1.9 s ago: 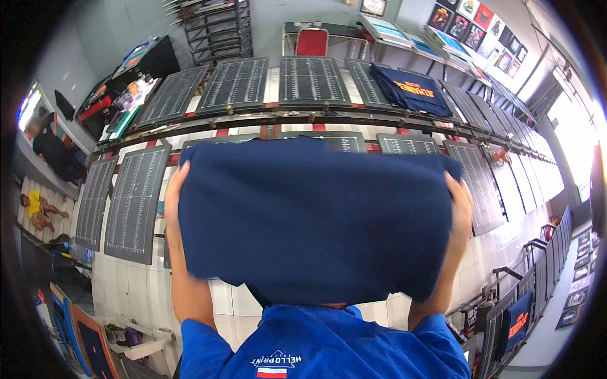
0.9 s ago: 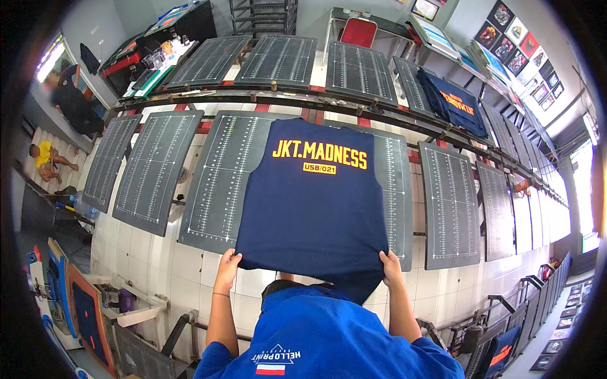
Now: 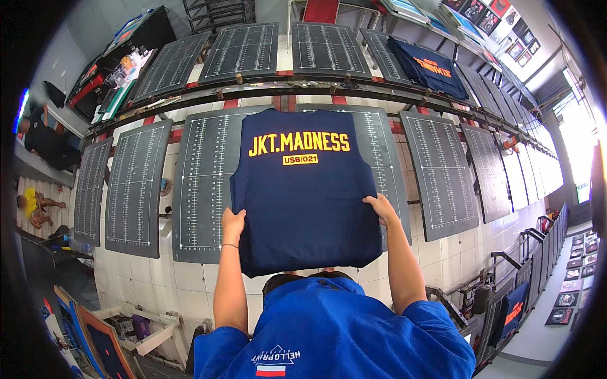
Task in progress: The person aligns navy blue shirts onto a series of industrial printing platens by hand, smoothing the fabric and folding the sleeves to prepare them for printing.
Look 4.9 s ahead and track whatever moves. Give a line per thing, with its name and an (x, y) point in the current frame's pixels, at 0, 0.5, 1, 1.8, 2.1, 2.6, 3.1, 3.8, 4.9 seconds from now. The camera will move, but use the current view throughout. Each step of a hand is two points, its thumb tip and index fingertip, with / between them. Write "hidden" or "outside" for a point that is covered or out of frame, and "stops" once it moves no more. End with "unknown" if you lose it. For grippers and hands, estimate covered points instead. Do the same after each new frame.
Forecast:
navy shirt panel with orange print: (303, 189) (303, 232) (305, 143) (306, 185) (348, 218) (486, 256) (533, 279) (516, 314) (520, 315)
left hand: (245, 210)/(233, 210) (193, 210)/(201, 203) (175, 141)/(181, 127) (229, 216)/(230, 216) (183, 180)/(195, 169) (486, 129)/(470, 127) (567, 241)/(564, 240) (529, 293)/(528, 292) (536, 305)/(531, 306)
right hand: (364, 198)/(362, 198) (424, 211)/(416, 199) (461, 157)/(449, 146) (368, 229)/(366, 229) (423, 232)/(417, 235) (480, 313)/(473, 311) (504, 322)/(504, 315) (507, 301)/(504, 306) (514, 309)/(507, 311)

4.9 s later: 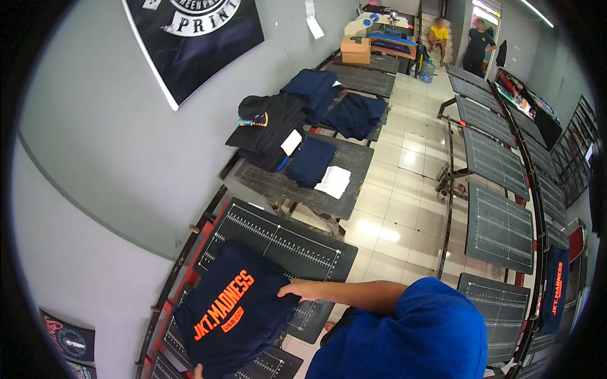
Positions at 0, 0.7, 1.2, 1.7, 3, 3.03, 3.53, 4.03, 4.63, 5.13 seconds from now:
navy shirt panel with orange print: (232, 308) (449, 118) (418, 60) (373, 37) hidden hidden hidden hidden hidden hidden
loose stack of printed navy shirt panels: (554, 289) (554, 289) (554, 289) (554, 289) (554, 289) (554, 289) (554, 289) (552, 288) (554, 284) (568, 274)
left hand: (199, 348)/(200, 345) (344, 177)/(317, 171) (371, 59)/(371, 64) (333, 41)/(332, 46) (450, 131)/(452, 133) (454, 135)/(456, 137) (492, 202)/(490, 205) (534, 224)/(533, 228) (554, 252)/(552, 256) (576, 237)/(576, 237)
right hand: (278, 295)/(277, 294) (477, 170)/(465, 173) (462, 98)/(456, 104) (404, 62)/(403, 66) (473, 163)/(471, 169) (480, 171)/(478, 176) (551, 275)/(543, 282) (548, 295)/(547, 293) (553, 309)/(551, 309) unknown

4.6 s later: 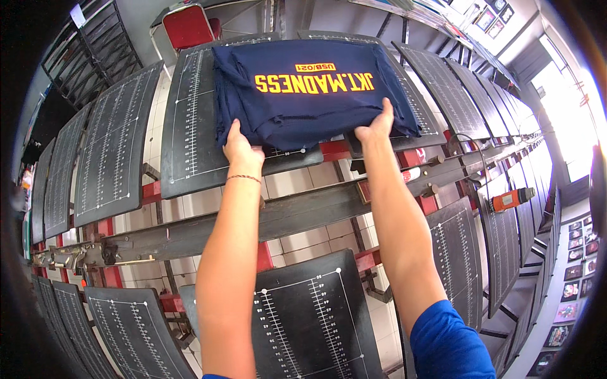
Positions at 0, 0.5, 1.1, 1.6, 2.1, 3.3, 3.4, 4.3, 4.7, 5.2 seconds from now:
loose stack of printed navy shirt panels: (313, 93) (345, 65) hidden outside outside outside outside hidden hidden hidden
left hand: (234, 116)/(240, 115) (220, 39)/(217, 36) unknown
right hand: (385, 96)/(369, 92) (444, 58)/(446, 56) unknown

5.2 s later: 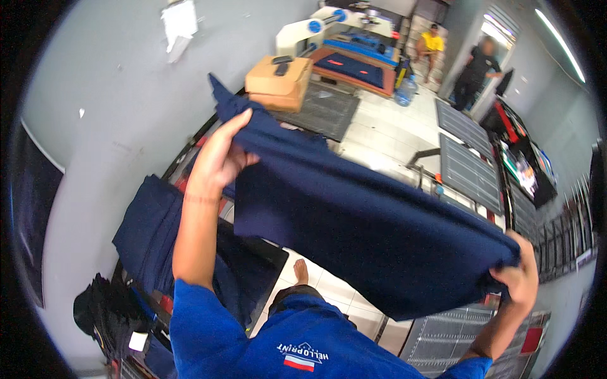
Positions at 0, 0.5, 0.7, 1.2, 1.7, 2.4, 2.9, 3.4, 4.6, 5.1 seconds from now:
loose stack of printed navy shirt panels: (365, 223) (247, 108) (245, 149) (245, 147) (257, 151) (247, 167) (247, 167) (247, 167) hidden hidden
bundle of plain navy shirt panels: (242, 275) (242, 275) (242, 275) (242, 275) (242, 275) (228, 296) (221, 314) outside (447, 342) (454, 335)
left hand: (247, 109)/(261, 112) (185, 111)/(191, 111) (196, 158)/(201, 160) (195, 165)/(197, 169) (296, 216)/(282, 220) (262, 300)/(262, 306) (253, 319)/(247, 310) outside/(247, 373) (462, 291)/(450, 303) (443, 297)/(444, 292)
right hand: (499, 282)/(510, 244) (333, 176)/(311, 155) (291, 213)/(279, 201) (299, 213)/(284, 199) (297, 130)/(297, 125) (237, 253)/(232, 244) (259, 340)/(238, 335) outside (422, 333)/(433, 337) outside

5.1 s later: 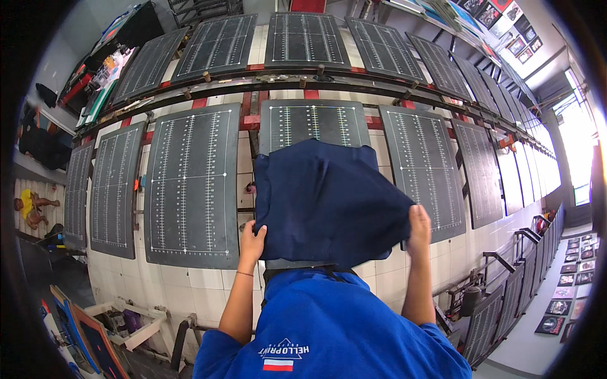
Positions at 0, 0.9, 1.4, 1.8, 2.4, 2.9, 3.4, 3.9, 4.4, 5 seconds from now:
bundle of plain navy shirt panels: (318, 204) (319, 227) (298, 200) (315, 200) (317, 202) (327, 208) (255, 254) outside outside (97, 348)
plain navy shirt panel: hidden (274, 168) (192, 205) stops
plain navy shirt panel: hidden hidden hidden hidden hidden hidden (437, 221) (363, 108) (145, 145) (75, 201)
left hand: (265, 227)/(258, 220) (291, 186)/(300, 185) (326, 210)/(320, 191) (335, 217)/(330, 196) (340, 208)/(338, 215) (317, 169)/(324, 179) unknown
right hand: (413, 205)/(405, 212) (202, 122)/(198, 110) (322, 201)/(330, 196) (339, 204)/(337, 204) (347, 206)/(344, 206) (382, 226)/(375, 218) (515, 245)/(511, 236) unknown

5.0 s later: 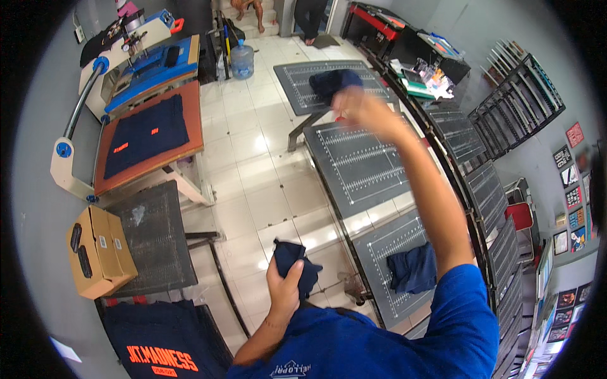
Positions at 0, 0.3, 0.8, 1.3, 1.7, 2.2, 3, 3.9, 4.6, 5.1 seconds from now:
bundle of plain navy shirt panels: (296, 265) (318, 243) (284, 255) (307, 262) (346, 259) (396, 302) outside outside outside outside
plain navy shirt panel: hidden hidden (377, 179) (354, 164) (344, 175) (344, 175) (344, 175) hidden hidden hidden
plain navy shirt panel: hidden hidden hidden hidden hidden (346, 328) (434, 345) stops
left hand: (299, 262)/(293, 250) (334, 252)/(327, 243) (266, 244)/(270, 234) (329, 262)/(322, 267) (358, 276)/(354, 272) (402, 297)/(402, 293) outside outside outside outside
right hand: (339, 108)/(342, 117) (349, 238)/(343, 243) (458, 108)/(452, 120) (363, 240)/(363, 232) (364, 272)/(365, 269) (357, 369)/(360, 370) outside outside outside outside

